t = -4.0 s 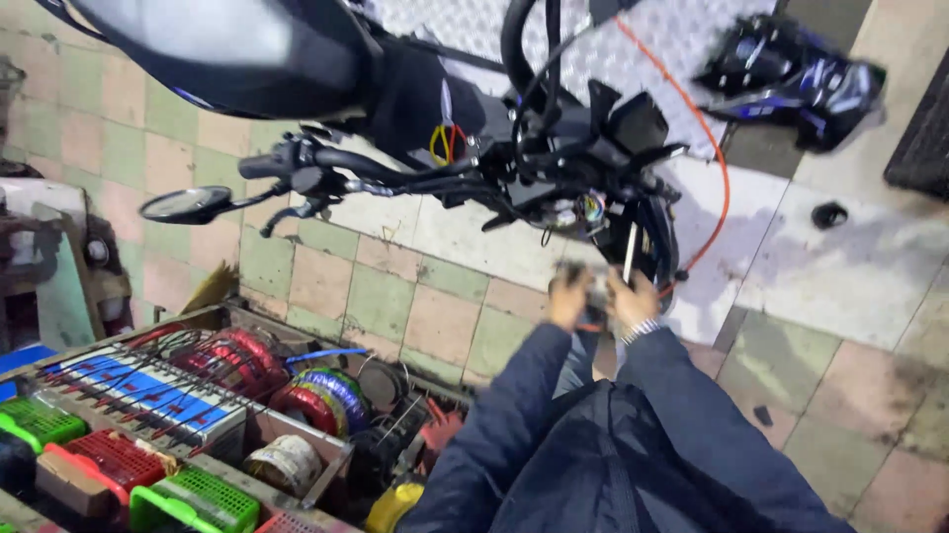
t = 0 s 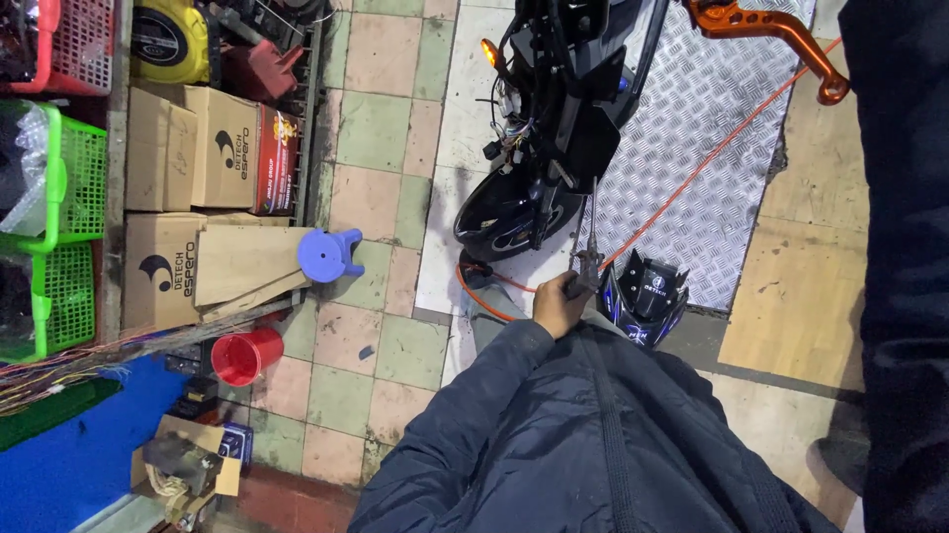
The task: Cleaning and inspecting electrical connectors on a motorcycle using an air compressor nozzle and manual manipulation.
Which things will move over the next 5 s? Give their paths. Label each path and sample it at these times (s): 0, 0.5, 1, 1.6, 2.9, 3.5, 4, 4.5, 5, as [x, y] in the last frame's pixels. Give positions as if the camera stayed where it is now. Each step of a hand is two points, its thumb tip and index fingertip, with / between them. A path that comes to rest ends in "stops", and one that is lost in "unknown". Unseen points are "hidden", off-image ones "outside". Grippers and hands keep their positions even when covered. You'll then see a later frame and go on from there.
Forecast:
metal air blow gun: [586, 266] [585, 262] [573, 263] [562, 259] [486, 222] [483, 203] [484, 184] stops
orange air hose: [483, 303] [483, 303] [483, 303] [483, 303] [418, 233] [407, 220] [411, 203] stops
left hand: [590, 292]/[582, 281] [590, 290]/[581, 280] [575, 289]/[566, 286] [562, 299]/[550, 286] [493, 132]/[483, 145] [500, 147]/[500, 163] [503, 160]/[504, 165] [502, 167]/[499, 157] [497, 165]/[493, 147]

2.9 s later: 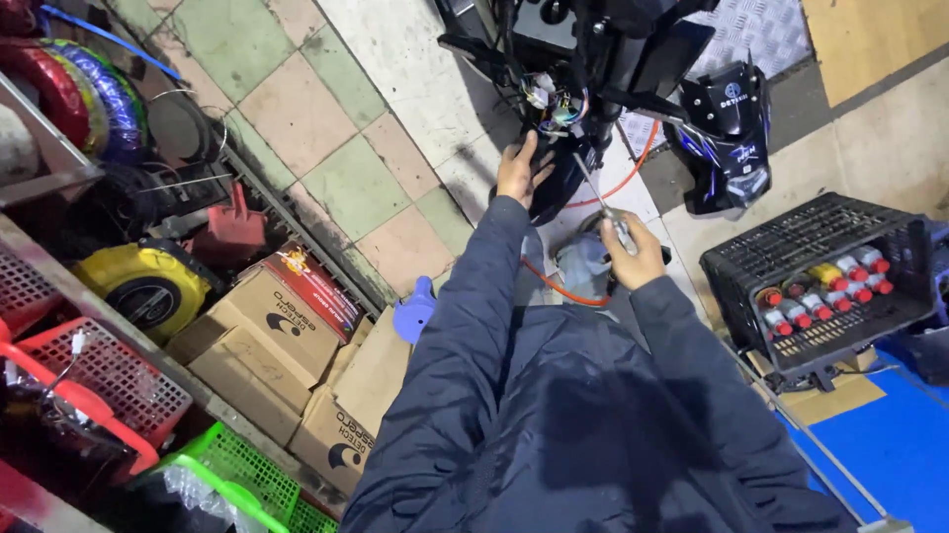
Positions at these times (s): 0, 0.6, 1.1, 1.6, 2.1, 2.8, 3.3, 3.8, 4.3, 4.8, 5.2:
metal air blow gun: [618, 228] [595, 212] [591, 199] [594, 197] [593, 193] [605, 201] [599, 200] [599, 197] [622, 200] [599, 199] [599, 198]
orange air hose: [564, 292] [541, 286] [540, 277] [543, 274] [545, 272] [546, 273] [546, 273] [546, 274] [543, 244] [541, 251] [542, 252]
left hand: [535, 131]/[518, 143] [539, 131]/[545, 143] [546, 137]/[540, 137] [555, 147]/[537, 138] [553, 152]/[534, 138] [555, 143]/[557, 138] [550, 140]/[554, 142] [547, 140]/[551, 144] [543, 123]/[545, 136] [537, 129]/[539, 139] [538, 131]/[541, 140]
right hand: [597, 220]/[602, 214] [565, 198]/[585, 200] [563, 188]/[582, 193] [565, 184]/[582, 191] [559, 184]/[581, 187] [576, 190]/[594, 192] [583, 188]/[600, 190] [578, 185]/[599, 188] [591, 189]/[604, 189] [586, 189]/[599, 193] [575, 186]/[598, 187]

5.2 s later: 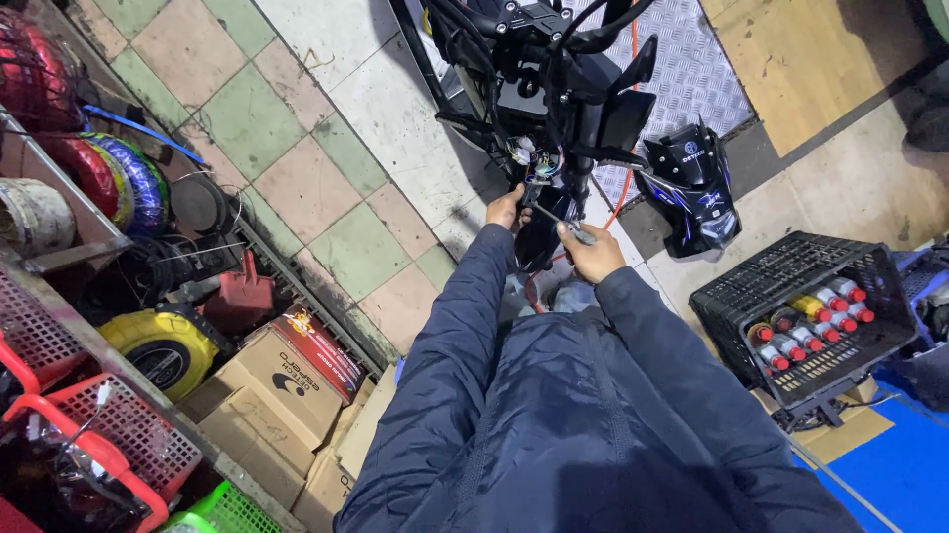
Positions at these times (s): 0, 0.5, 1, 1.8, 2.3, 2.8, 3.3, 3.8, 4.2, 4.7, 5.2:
metal air blow gun: [581, 234] [588, 237] [598, 238] [601, 247] [582, 257] [594, 300] [623, 342] [765, 345] outside [937, 36] outside
orange air hose: [537, 296] [534, 298] [558, 258] [574, 259] [526, 315] [640, 296] [614, 366] [663, 381] [802, 273] outside outside
small black relay: [528, 197] [533, 202] [540, 191] [527, 210] [477, 276] [363, 238] hidden hidden hidden hidden hidden
left hand: [524, 184]/[527, 192] [534, 187]/[534, 188] [535, 176]/[543, 188] [520, 216]/[531, 218] [489, 286]/[477, 271] [448, 313]/[439, 325] [619, 383]/[606, 362] [646, 366]/[637, 355] [772, 290]/[751, 286] outside/[928, 198] outside
right hand: [559, 223]/[580, 226] [554, 228]/[578, 231] [571, 229]/[590, 232] [565, 237]/[589, 238] [556, 260]/[580, 254] [572, 307]/[589, 288] [597, 348]/[603, 335] [761, 332]/[751, 317] [927, 207]/[933, 191] outside/[942, 68] outside

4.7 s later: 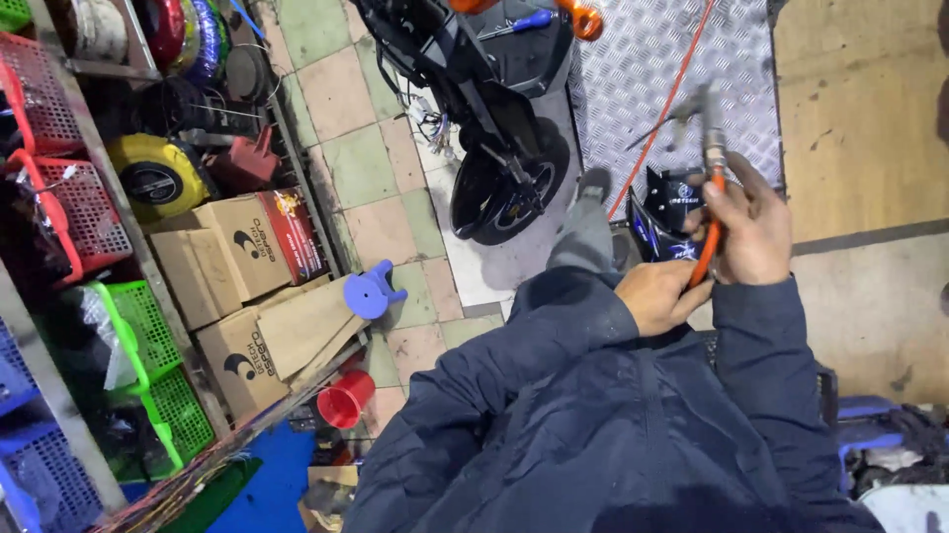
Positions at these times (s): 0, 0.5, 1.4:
metal air blow gun: [706, 118] outside outside
orange air hose: [707, 252] outside outside
left hand: [710, 287]/[701, 285] [824, 56]/[792, 66] outside
right hand: [710, 187]/[719, 155] outside outside

